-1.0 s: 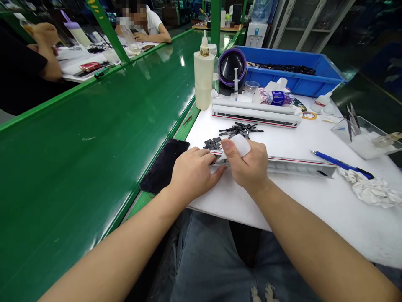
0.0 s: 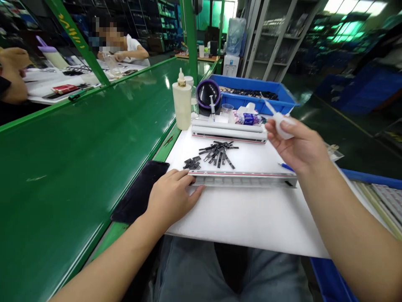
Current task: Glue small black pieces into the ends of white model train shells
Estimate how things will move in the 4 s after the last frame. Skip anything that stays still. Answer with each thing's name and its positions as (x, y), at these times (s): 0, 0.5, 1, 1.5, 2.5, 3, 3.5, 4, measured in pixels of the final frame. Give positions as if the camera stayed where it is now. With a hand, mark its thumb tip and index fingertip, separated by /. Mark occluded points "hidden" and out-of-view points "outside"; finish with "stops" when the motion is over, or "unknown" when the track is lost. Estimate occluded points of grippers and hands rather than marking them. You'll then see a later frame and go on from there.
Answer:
white model train shell with red stripe: (239, 179) (237, 178) (236, 179) (244, 183) (243, 184) (242, 183) (247, 185) (251, 181)
small white glue bottle: (282, 126) (267, 148) (261, 152) stops
left hand: (202, 185)/(194, 183) (201, 185)/(194, 179) (200, 185)/(196, 179) (204, 188)/(196, 189) (203, 192)/(195, 192) (203, 188)/(195, 188) (202, 189)/(194, 188) (187, 184)/(196, 185)
right hand: (279, 122)/(279, 118) (265, 153)/(265, 144) (337, 139)/(339, 140) (355, 144)/(356, 160) (247, 187)/(248, 187) outside/(400, 137) (348, 151)/(349, 140) (295, 199)/(292, 174)

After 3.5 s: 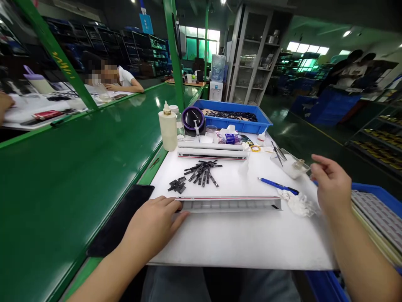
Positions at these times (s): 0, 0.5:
left hand: (186, 212)/(179, 212) (171, 209)/(180, 209)
right hand: (308, 167)/(309, 158) (273, 214)/(267, 191)

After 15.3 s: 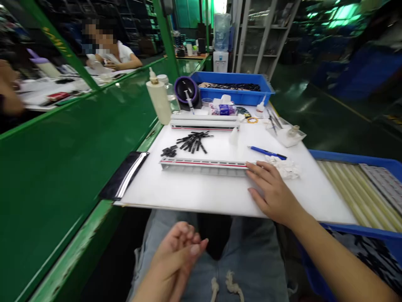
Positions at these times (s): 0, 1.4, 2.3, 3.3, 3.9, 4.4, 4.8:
small black plastic piece: hidden hidden (236, 134) (245, 137) (237, 128) (244, 139) (243, 135)
right hand: (251, 189)/(243, 173) (251, 188)/(240, 178) (245, 132)/(239, 133) (245, 130)/(246, 139) (240, 135)/(237, 135) (246, 133)/(247, 139) (250, 136)/(248, 136)

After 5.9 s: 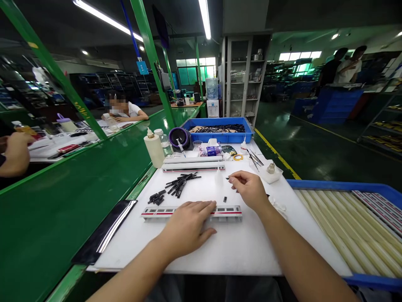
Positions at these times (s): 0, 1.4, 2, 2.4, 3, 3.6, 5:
white model train shell with red stripe: (192, 213) (151, 233) stops
small white glue bottle: (219, 179) (219, 179) (219, 177) (232, 166) (224, 185) (220, 187) (220, 185)
small black plastic piece: (228, 178) (206, 205) (205, 201) stops
left hand: (209, 223)/(214, 203) (194, 215)/(202, 209) (197, 212)/(205, 207) (195, 209)/(203, 207) (199, 207)/(207, 204) stops
right hand: (230, 178)/(228, 180) (210, 210)/(209, 216) (217, 179)/(219, 171) (232, 167)/(227, 159) (212, 181)/(216, 191) (208, 184)/(218, 197) (210, 181)/(222, 194)

